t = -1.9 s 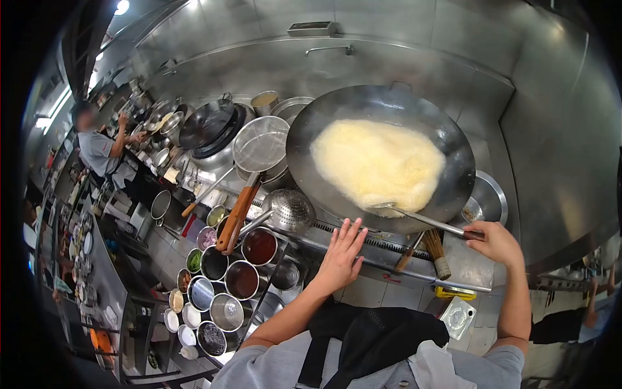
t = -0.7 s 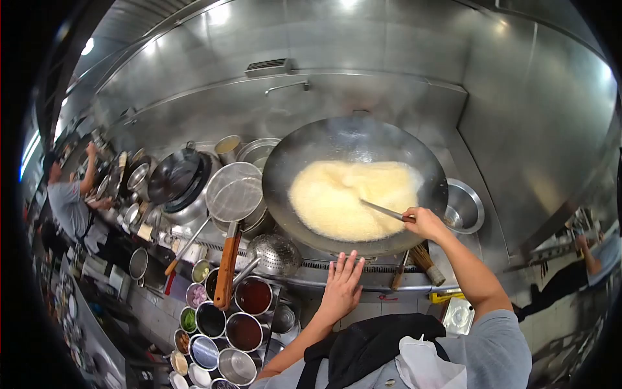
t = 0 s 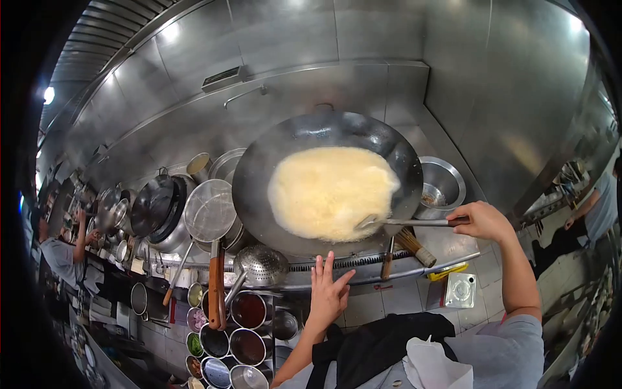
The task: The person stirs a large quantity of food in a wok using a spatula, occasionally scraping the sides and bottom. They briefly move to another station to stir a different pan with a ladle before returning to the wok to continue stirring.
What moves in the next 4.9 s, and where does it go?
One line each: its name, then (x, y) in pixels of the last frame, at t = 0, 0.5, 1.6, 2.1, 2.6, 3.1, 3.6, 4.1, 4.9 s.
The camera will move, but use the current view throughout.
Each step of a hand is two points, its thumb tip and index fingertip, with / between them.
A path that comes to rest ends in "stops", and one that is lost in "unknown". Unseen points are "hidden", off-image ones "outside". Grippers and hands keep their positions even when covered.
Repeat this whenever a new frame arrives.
long-handled metal spatula: (413, 223) (357, 181) (392, 205) (386, 230) (316, 190) (346, 188) (366, 227) (430, 208) (357, 173)
left hand: (346, 286)/(354, 269) (345, 285)/(345, 259) (347, 282)/(338, 255) (323, 304)/(322, 290) (293, 327)/(289, 318) (287, 321)/(283, 311) (398, 346)/(421, 319) (507, 356)/(529, 339) (288, 388)/(281, 379)
right hand: (456, 231)/(452, 217) (382, 189)/(380, 181) (431, 218)/(426, 208) (434, 235)/(428, 224) (344, 198)/(343, 190) (367, 196)/(366, 189) (406, 238)/(402, 226) (467, 210)/(460, 199) (384, 176)/(380, 169)

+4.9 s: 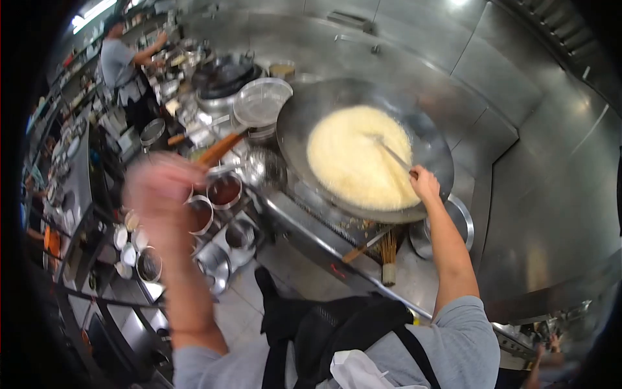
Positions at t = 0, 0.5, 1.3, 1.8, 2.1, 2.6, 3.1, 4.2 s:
long-handled metal spatula: (394, 156) (381, 161) (354, 173) (371, 135) (380, 165) (353, 189) (420, 203) (427, 175)

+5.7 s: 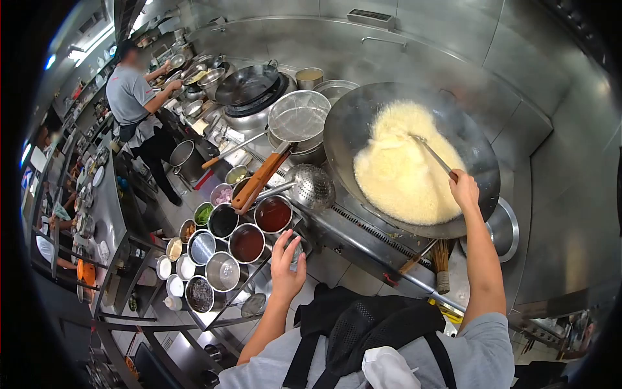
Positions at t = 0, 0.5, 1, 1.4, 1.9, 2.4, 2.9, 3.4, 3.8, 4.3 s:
long-handled metal spatula: (436, 158) (427, 202) (456, 240) (456, 234) (453, 232) (503, 240) (488, 240) (490, 240) (489, 243) (491, 256)
left hand: (303, 253)/(299, 235) (358, 242)/(367, 220) (380, 247)/(389, 215) stops
right hand: (451, 178)/(453, 170) (447, 233)/(452, 222) (468, 298)/(477, 287) (450, 306)/(455, 295) (457, 298)/(461, 296) (479, 283)/(473, 284) (467, 279)/(463, 282) (469, 283)/(464, 287) (468, 285)/(464, 290) (474, 290)/(473, 295)

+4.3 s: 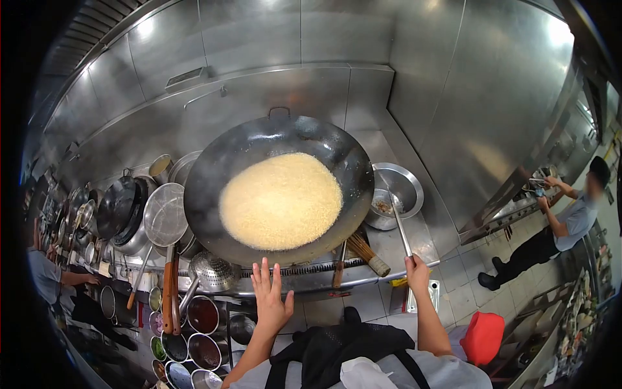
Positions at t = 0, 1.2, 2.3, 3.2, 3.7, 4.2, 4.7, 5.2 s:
long-handled metal spatula: (398, 220) (324, 184) (347, 203) (268, 198) (286, 212) (301, 248) (331, 198) (287, 173)
right hand: (406, 256)/(409, 259) (353, 193)/(351, 184) (390, 209)/(382, 199) (299, 206)/(296, 197) (316, 225)/(315, 215) (351, 266)/(351, 252) (359, 211)/(357, 199) (316, 186)/(314, 177)

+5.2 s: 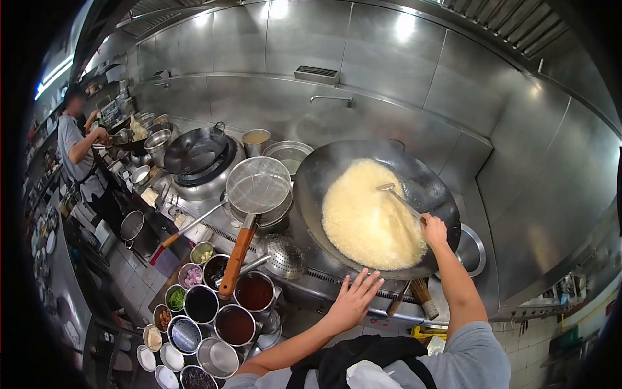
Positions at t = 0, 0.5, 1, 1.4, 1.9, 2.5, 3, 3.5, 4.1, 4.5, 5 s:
long-handled metal spatula: (403, 202) (435, 234) (448, 264) (394, 230) (410, 215) (419, 261) (457, 247) (420, 210) (455, 232) (469, 254) (401, 233)
left hand: (367, 304)/(381, 279) (380, 298)/(385, 274) (385, 294)/(387, 272) (383, 295)/(387, 269) (380, 297)/(385, 270) (382, 297)/(386, 270) (384, 299)/(387, 271) (390, 299)/(390, 272) (389, 295)/(392, 271) (384, 294)/(388, 272) (381, 290)/(388, 271)
right hand: (423, 222)/(424, 215) (463, 253)/(463, 245) (481, 274)/(477, 264) (416, 245)/(412, 236) (428, 231)/(428, 224) (450, 281)/(448, 270) (478, 260)/(477, 252) (435, 221)/(434, 217) (475, 242)/(472, 236) (494, 264)/(491, 255) (426, 248)/(424, 239)

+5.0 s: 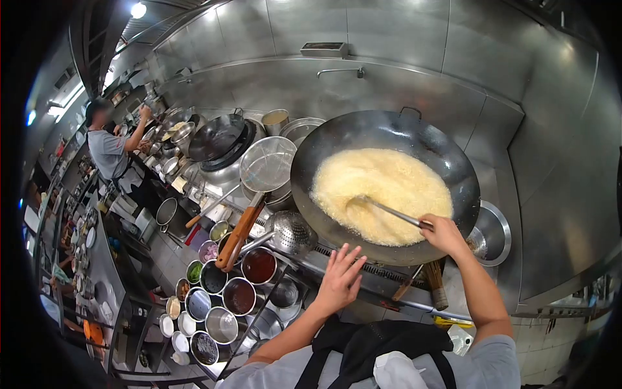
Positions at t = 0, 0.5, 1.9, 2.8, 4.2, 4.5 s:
long-handled metal spatula: (394, 212) (398, 181) (458, 204) (463, 209) (399, 183) (410, 213)
right hand: (422, 231)/(422, 220) (414, 205)/(417, 197) (479, 220)/(478, 211) (486, 225)/(485, 217) (416, 206)/(418, 198) (428, 233)/(429, 224)

